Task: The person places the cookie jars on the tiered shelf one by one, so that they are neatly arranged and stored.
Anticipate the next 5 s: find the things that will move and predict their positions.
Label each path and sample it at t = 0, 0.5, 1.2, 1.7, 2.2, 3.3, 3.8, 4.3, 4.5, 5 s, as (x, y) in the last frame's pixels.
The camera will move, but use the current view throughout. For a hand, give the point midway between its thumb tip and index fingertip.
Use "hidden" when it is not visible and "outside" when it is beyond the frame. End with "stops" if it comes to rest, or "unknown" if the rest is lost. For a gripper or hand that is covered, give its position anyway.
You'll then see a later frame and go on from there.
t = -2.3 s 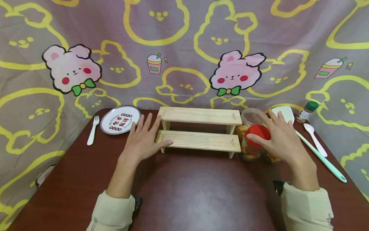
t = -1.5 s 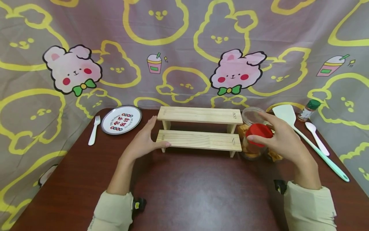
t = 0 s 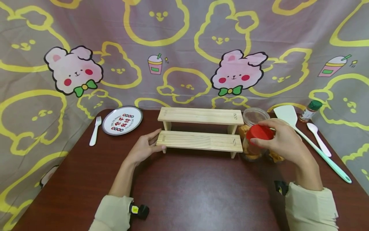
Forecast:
red-lidded cookie jar: (256, 142) (259, 137) (264, 128) (259, 122) (243, 110) (216, 101) (204, 99) (193, 99) (190, 99) (183, 98)
right hand: (255, 132) (262, 126) (275, 115) (272, 107) (256, 96) (222, 86) (209, 85) (197, 86) (191, 86) (178, 83)

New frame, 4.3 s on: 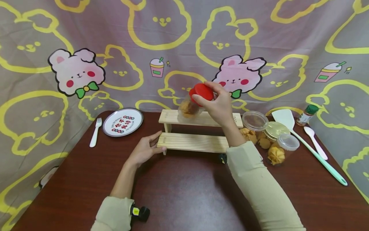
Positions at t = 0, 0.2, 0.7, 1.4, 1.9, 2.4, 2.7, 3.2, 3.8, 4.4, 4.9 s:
red-lidded cookie jar: (195, 101) (192, 101) (185, 101) (181, 100) stops
right hand: (199, 89) (193, 88) (180, 86) (174, 86) (174, 85) (179, 87) (186, 88) (205, 93) (228, 105) (250, 108) (268, 116)

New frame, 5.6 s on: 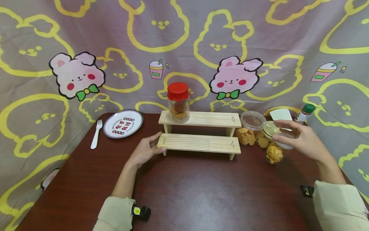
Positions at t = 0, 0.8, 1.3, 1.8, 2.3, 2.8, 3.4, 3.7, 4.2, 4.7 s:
slim cookie jar with translucent lid: (279, 148) (279, 148) (277, 146) (272, 138) (264, 129) (257, 121) (249, 114) (244, 113) (240, 110) (230, 109)
right hand: (275, 130) (276, 139) (278, 136) (275, 128) (270, 120) (264, 110) (251, 101) (243, 100) (236, 95) (223, 94)

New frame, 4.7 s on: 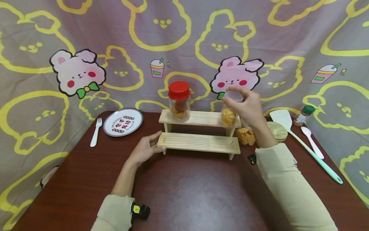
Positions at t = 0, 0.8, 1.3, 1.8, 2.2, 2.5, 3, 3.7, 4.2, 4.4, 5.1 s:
slim cookie jar with translucent lid: (231, 110) (219, 107) (217, 106) stops
right hand: (224, 94) (213, 91) (211, 90) (210, 89) (212, 90) (219, 91) (239, 97) (260, 111) (269, 117) (270, 120) (273, 128)

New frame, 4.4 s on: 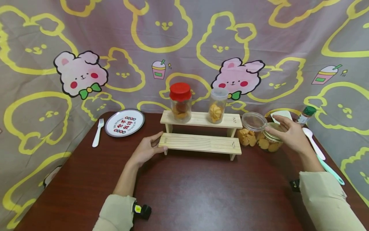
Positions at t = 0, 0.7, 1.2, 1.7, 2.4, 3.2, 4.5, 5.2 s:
gold-lidded cookie jar: (271, 138) (271, 138) (272, 138) (278, 136) (285, 126) (271, 123) (237, 129) (217, 135)
right hand: (271, 120) (274, 129) (275, 131) (284, 127) (290, 115) (277, 113) (242, 121) (220, 127)

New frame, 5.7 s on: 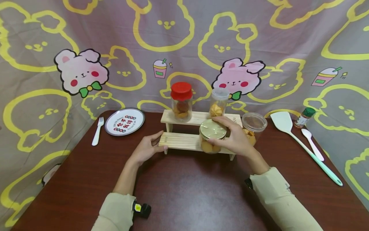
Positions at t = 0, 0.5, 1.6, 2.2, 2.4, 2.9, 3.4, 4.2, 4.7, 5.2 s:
gold-lidded cookie jar: (212, 136) (205, 136) (190, 135) (185, 136) (184, 136) (182, 136) stops
right hand: (210, 130) (203, 129) (187, 130) (182, 131) (181, 132) (179, 131) (178, 131) (180, 130) (190, 129) (205, 125)

